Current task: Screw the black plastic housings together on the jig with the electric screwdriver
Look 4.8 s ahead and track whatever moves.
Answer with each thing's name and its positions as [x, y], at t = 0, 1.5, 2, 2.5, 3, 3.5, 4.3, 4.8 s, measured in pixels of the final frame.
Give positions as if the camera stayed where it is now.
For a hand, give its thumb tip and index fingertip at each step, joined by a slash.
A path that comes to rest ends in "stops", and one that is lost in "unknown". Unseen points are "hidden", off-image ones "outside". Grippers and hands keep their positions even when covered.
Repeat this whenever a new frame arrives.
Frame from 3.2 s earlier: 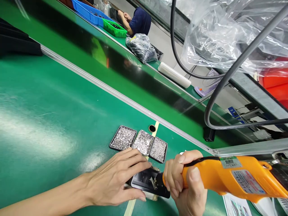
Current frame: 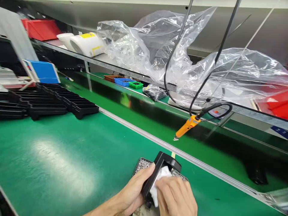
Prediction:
black plastic housing: [160, 175] hidden hidden [169, 127] [170, 132] stops
white wiping cloth: [161, 182] [214, 207] outside outside stops
right hand: [161, 185]/[156, 185] [209, 204]/[206, 196] [204, 204]/[200, 193] [205, 206]/[202, 194] [198, 202]/[194, 193] [180, 193]/[180, 188] [180, 189]/[179, 190] [182, 198]/[181, 203]

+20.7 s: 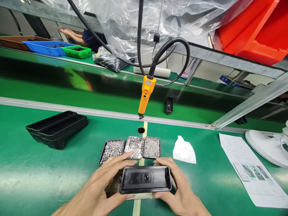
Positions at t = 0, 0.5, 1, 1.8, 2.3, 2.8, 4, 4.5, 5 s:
small metal washer: hidden hidden hidden hidden hidden hidden [138, 178] [145, 181] [144, 180]
left hand: [131, 187]/[135, 162] [128, 199]/[135, 167] [129, 193]/[135, 165] [133, 194]/[138, 168] [125, 158]/[129, 157] [137, 148]/[136, 152] [129, 200]/[144, 180] [135, 202]/[148, 183] [113, 145]/[114, 147]
right hand: [155, 192]/[159, 161] [158, 197]/[154, 172] [161, 194]/[153, 168] [156, 192]/[153, 169] [173, 161]/[160, 155] [165, 156]/[158, 154] [161, 157]/[156, 158] [162, 157]/[156, 158] [162, 157]/[159, 155]

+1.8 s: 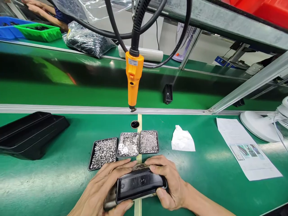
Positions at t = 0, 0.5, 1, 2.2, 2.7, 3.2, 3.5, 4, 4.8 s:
orange electric screwdriver: [133, 79] [133, 79] [133, 79] [133, 79] [133, 79] [133, 79] [133, 79] [133, 79] [166, 119]
small metal washer: hidden hidden hidden [135, 179] [143, 180] stops
left hand: [132, 198]/[134, 168] [118, 159]/[123, 157] [132, 145]/[131, 149] [127, 206]/[142, 183] [133, 208]/[147, 184] [102, 147]/[105, 148] [106, 152]/[109, 152] [106, 149]/[109, 153] [125, 155]/[128, 157]
right hand: [156, 191]/[151, 170] [173, 156]/[158, 151] [164, 151]/[156, 149] [160, 152]/[154, 153] [160, 152]/[154, 153] [161, 152]/[157, 149] [162, 152]/[159, 148] [145, 114]/[148, 105] [150, 106]/[147, 111]

